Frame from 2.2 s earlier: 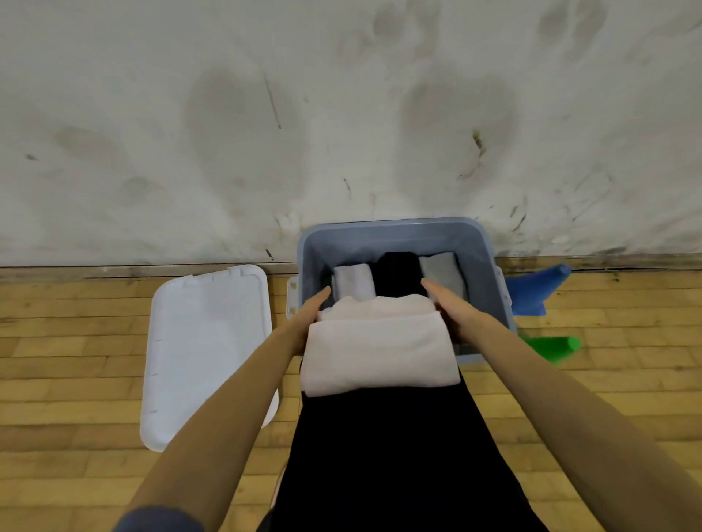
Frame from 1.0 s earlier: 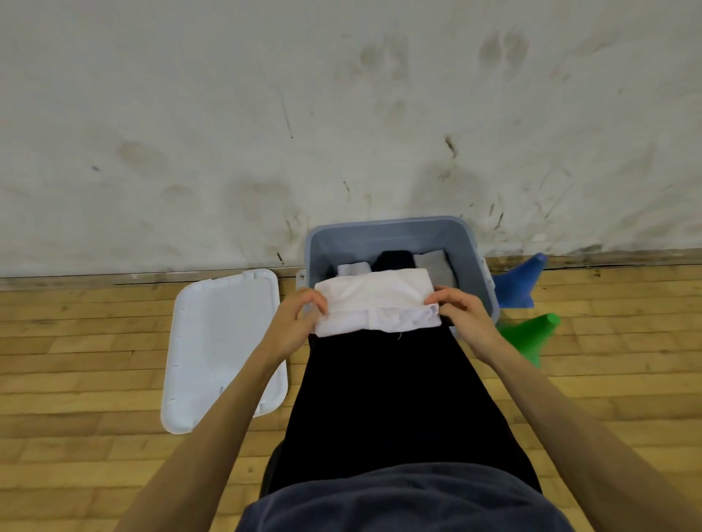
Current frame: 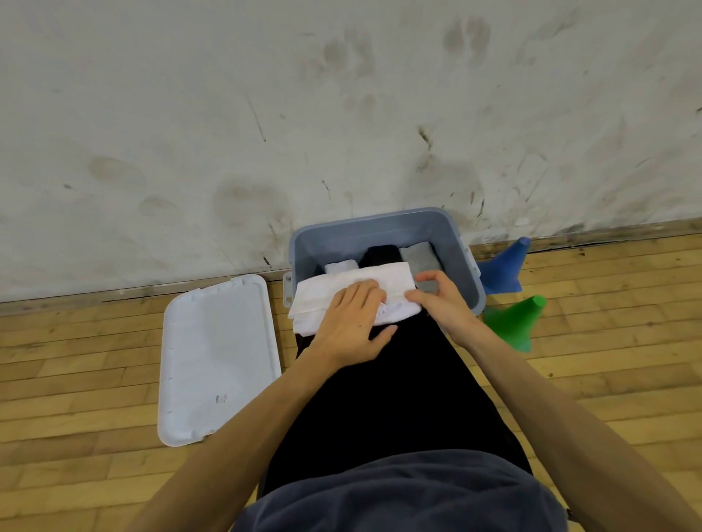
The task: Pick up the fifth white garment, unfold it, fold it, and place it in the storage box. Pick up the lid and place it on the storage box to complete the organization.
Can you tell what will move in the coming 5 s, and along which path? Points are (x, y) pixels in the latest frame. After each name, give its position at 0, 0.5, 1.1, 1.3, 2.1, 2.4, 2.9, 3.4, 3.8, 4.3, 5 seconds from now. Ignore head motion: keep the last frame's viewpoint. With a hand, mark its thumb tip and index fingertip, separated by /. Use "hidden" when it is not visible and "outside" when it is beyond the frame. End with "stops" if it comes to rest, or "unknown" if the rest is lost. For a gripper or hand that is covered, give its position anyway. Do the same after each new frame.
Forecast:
white garment: (354, 294) (367, 243) (347, 193) (351, 208) (347, 285) (347, 288) (345, 277) (339, 280) stops
white plastic box lid: (218, 356) (218, 356) (218, 356) (218, 356) (218, 356) (218, 356) (218, 356) (218, 356) (218, 356) (224, 340) (169, 331)
left hand: (392, 321)/(385, 293) (361, 250)/(357, 237) (327, 160)/(336, 168) (336, 187)/(339, 187) (330, 266)/(330, 269) (334, 270)/(332, 276) (331, 268)/(325, 270) (243, 260)/(252, 265) (222, 378)/(225, 381) (248, 406)/(251, 410) (167, 359)/(164, 354)
right hand: (407, 293)/(414, 280) (396, 221)/(398, 219) (367, 211)/(364, 200) (369, 223)/(368, 212) (363, 297)/(366, 288) (364, 301)/(365, 306) (363, 288)/(362, 294) (275, 261)/(273, 262) (248, 337)/(250, 339) (269, 370)/(272, 363) (191, 324)/(204, 306)

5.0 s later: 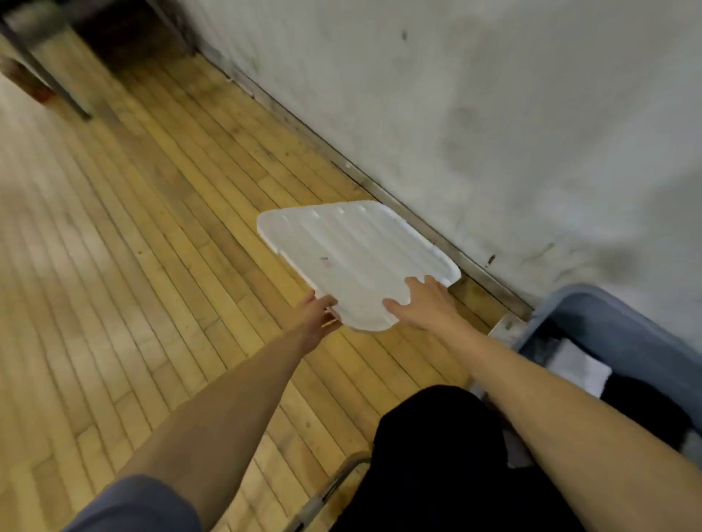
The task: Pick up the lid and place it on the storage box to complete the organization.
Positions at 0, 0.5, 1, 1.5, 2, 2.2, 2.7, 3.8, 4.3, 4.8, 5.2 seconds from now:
white plastic box lid: (356, 260) (423, 285) (538, 333) (651, 402) (647, 461) (629, 452) (601, 434) (588, 438) (596, 445) (618, 471) (628, 467)
left hand: (337, 304)/(338, 292) (466, 277)/(443, 256) (505, 307)/(513, 301) outside/(670, 363) (695, 503)/outside (683, 504)/(699, 444) (665, 518)/(684, 454) outside (678, 491)/outside (553, 342)/(504, 329) (556, 329)/(516, 329)
right hand: (383, 298)/(407, 280) (419, 221)/(452, 222) (668, 293)/(675, 296) outside outside outside outside outside outside (519, 399)/(566, 346) (519, 400)/(570, 347)

